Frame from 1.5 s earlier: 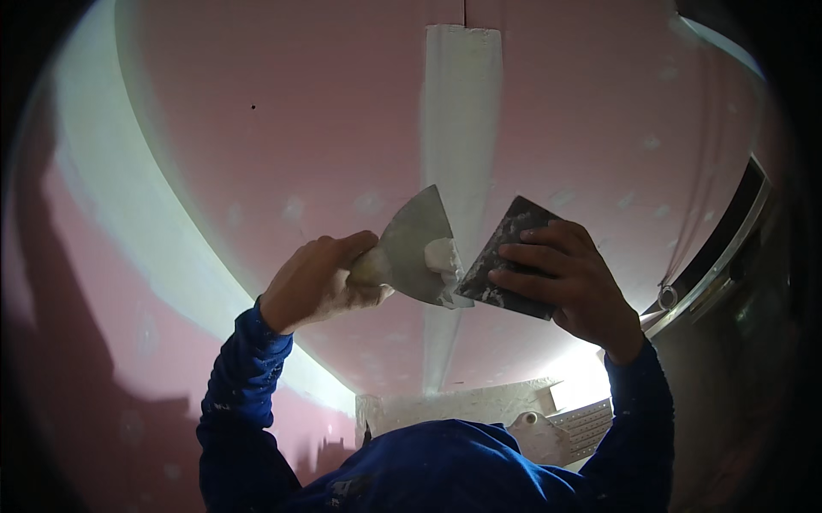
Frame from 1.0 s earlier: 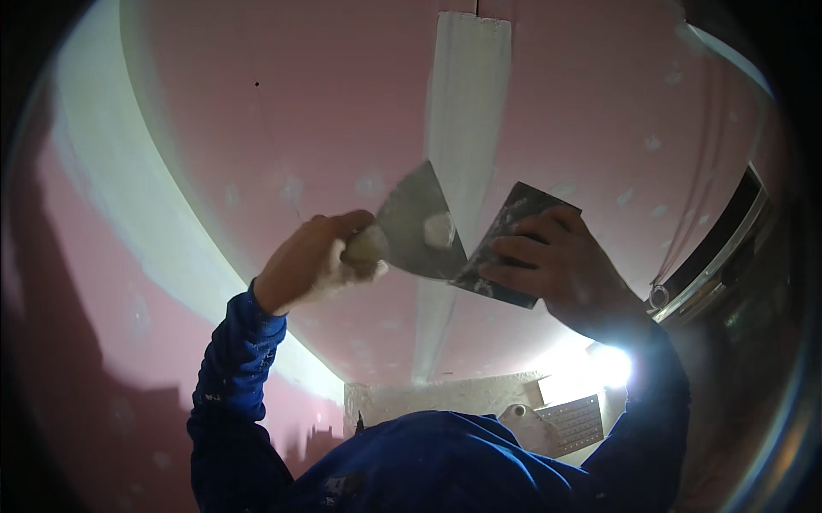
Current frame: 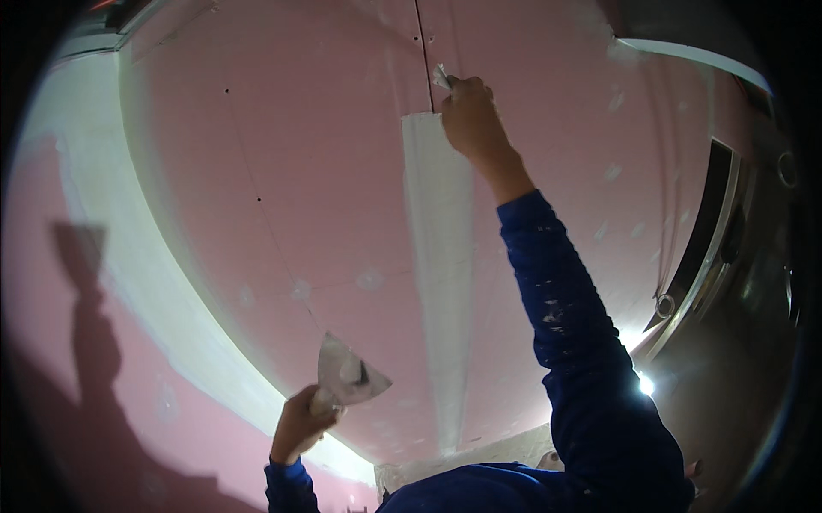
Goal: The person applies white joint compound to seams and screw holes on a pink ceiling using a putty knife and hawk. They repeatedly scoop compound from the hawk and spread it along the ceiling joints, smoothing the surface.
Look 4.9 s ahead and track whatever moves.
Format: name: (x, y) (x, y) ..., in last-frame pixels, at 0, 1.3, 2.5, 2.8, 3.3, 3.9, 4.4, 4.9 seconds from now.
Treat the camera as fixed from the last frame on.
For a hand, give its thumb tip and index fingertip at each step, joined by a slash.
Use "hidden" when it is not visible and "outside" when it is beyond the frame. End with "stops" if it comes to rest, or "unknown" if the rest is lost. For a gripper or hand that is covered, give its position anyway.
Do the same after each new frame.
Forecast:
metal putty knife with pale handle: (342, 380) (338, 417) (341, 411) (344, 414) (341, 417) (333, 414) (346, 410) (344, 410)
dark rectangular scraper plate: (444, 80) (428, 93) (398, 99) (418, 77) (419, 73) (406, 74) (402, 43) (397, 51)
left hand: (345, 410)/(333, 398) (345, 442)/(338, 437) (342, 435)/(338, 427) (349, 442)/(342, 432) (343, 437)/(341, 428) (332, 431)/(332, 431) (346, 431)/(346, 423) (343, 430)/(344, 420)
right hand: (442, 101)/(450, 89) (421, 119)/(440, 92) (391, 125)/(404, 108) (410, 99)/(419, 85) (402, 106)/(408, 92) (399, 94)/(399, 99) (397, 63)/(415, 53) (387, 73)/(412, 57)

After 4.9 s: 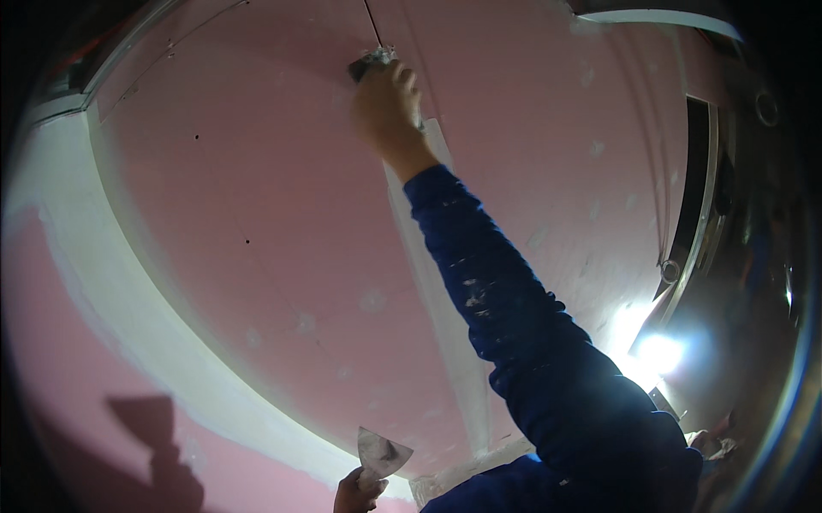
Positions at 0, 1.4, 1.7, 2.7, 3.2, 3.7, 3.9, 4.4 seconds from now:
metal putty knife with pale handle: (378, 459) (335, 396) (353, 380) (334, 456) (340, 460) (343, 468) (346, 463) (344, 469)
dark rectangular scraper plate: (369, 67) (387, 365) (422, 344) (335, 41) (339, 8) (361, 1) (323, 16) outside
left hand: (381, 480)/(379, 469) (330, 433)/(316, 403) (338, 420)/(326, 389) (345, 486)/(335, 474) (347, 484)/(341, 472) (344, 486)/(347, 475) (347, 484)/(349, 473) (344, 489)/(347, 481)
right hand: (361, 94)/(387, 71) (422, 377)/(372, 395) (445, 375)/(404, 390) (349, 75)/(355, 57) (339, 51)/(348, 39) (346, 44)/(362, 27) (331, 50)/(335, 32) (292, 13)/outside

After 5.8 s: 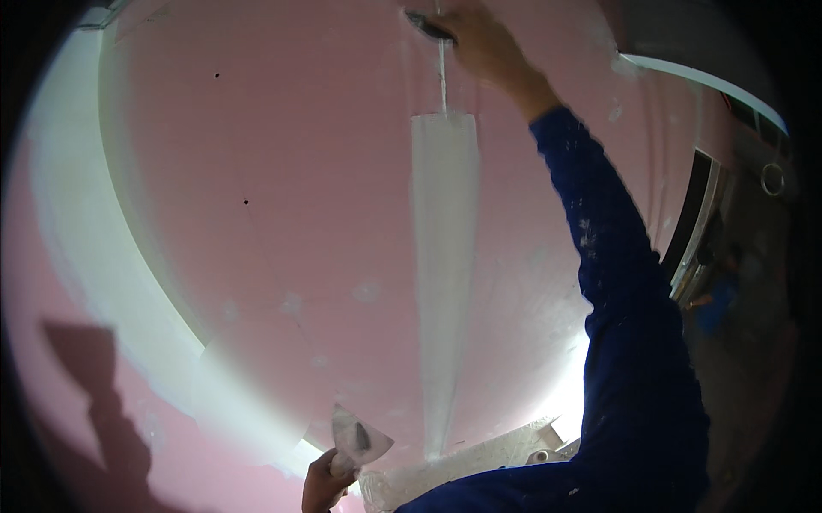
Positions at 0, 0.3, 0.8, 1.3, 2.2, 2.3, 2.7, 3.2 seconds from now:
metal putty knife with pale handle: (353, 445) (373, 403) (435, 342) (439, 362) (432, 325) (373, 312) (372, 404) (346, 415)
dark rectangular scraper plate: (430, 26) (461, 118) (523, 318) (529, 352) (537, 348) (532, 347) (509, 375) (495, 304)
left hand: (355, 465)/(349, 450) (371, 433)/(360, 410) (411, 376)/(410, 342) (421, 393)/(417, 362) (416, 343)/(417, 317) (373, 338)/(366, 319) (369, 418)/(368, 404) (346, 428)/(345, 421)
right hand: (458, 38)/(436, 20) (488, 135)/(461, 108) (531, 320)/(509, 296) (539, 332)/(520, 327) (541, 372)/(517, 367) (541, 362)/(529, 346) (520, 370)/(506, 361) (510, 309)/(494, 289)

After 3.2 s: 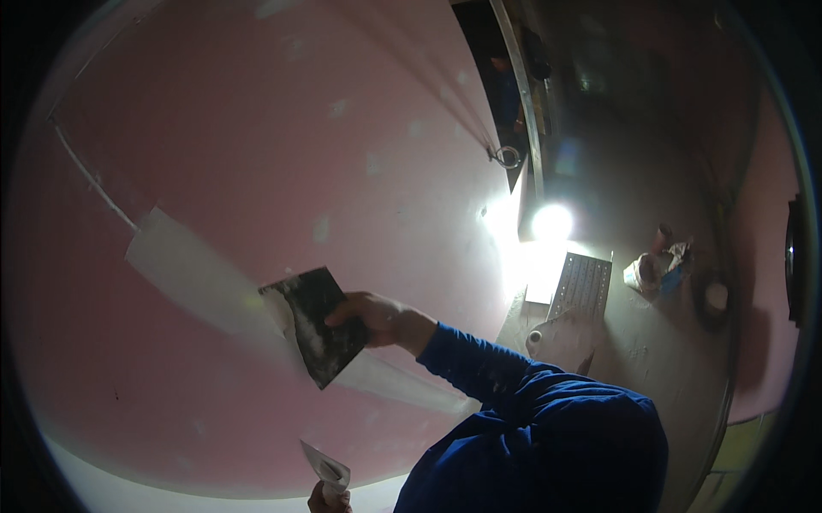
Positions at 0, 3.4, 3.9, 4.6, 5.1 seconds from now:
dark rectangular scraper plate: (316, 324) (46, 122) (59, 96) (50, 119) (86, 61)
right hand: (330, 318)/(308, 311) (56, 161)/(52, 122) (71, 123)/(73, 110) (68, 103)/(55, 107) (88, 74)/(84, 69)

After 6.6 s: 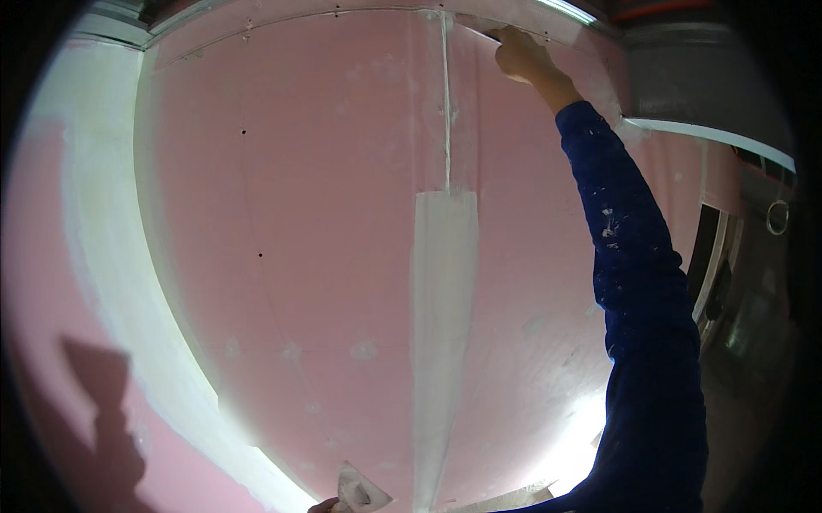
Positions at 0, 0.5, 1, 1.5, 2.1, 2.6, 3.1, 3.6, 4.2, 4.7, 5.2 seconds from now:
metal putty knife with pale handle: (357, 494) (361, 493) (351, 499) (350, 500) (380, 461) (392, 455) (427, 433) (455, 445) (392, 467) (350, 487) (330, 487)
dark rectangular scraper plate: (488, 35) (394, 29) (436, 14) (440, 1) (452, 361) (456, 458) (468, 466) (476, 449) (585, 221) (528, 25) (525, 13)
left hand: (351, 512)/(348, 501) (353, 508)/(352, 494) outside/(343, 503) outside/(340, 505) (379, 484)/(367, 469) (383, 484)/(377, 458) (403, 463)/(400, 432) (429, 456)/(427, 450) (364, 491)/(367, 472) outside outside/(323, 512)
right hand: (501, 45)/(490, 27) (415, 53)/(415, 45) (459, 25)/(448, 11) (450, 12)/(444, 3) (458, 367)/(444, 359) (463, 464)/(441, 450) (475, 461)/(470, 453) (493, 444)/(483, 431) (600, 222)/(590, 207) (541, 35)/(525, 15) (548, 29)/(525, 12)

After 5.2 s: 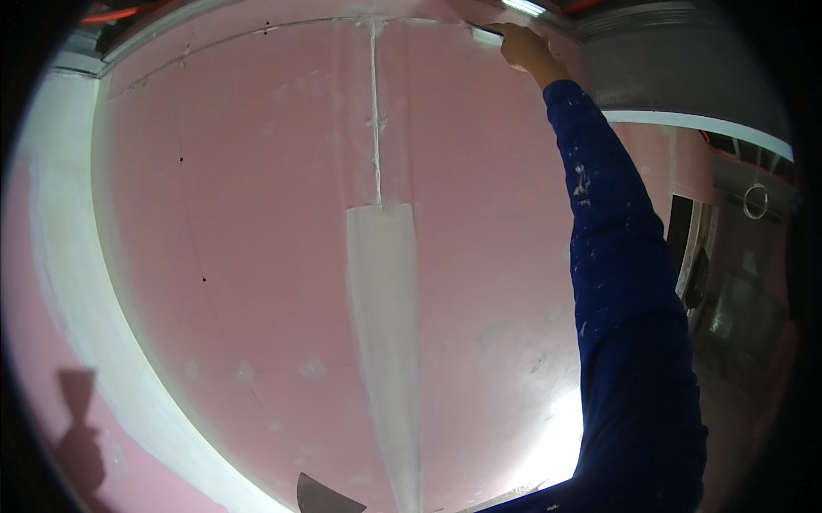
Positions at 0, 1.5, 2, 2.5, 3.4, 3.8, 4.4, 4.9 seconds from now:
metal putty knife with pale handle: (322, 500) (329, 497) (313, 505) (327, 492) (221, 239) (209, 233) (220, 252) (220, 257)
dark rectangular scraper plate: (487, 29) (420, 55) (403, 75) (381, 101) (541, 503) outside (605, 288) (499, 21)
left hand: outside outside outside outside/(319, 508) (235, 276)/(221, 265) (229, 259)/(219, 250) (242, 269)/(232, 260) (244, 278)/(230, 263)
right hand: (510, 45)/(487, 28) (438, 71)/(428, 47) (471, 29)/(473, 31) (404, 143)/(401, 126) (547, 509)/(546, 499) outside (615, 283)/(606, 265) (520, 35)/(500, 16)

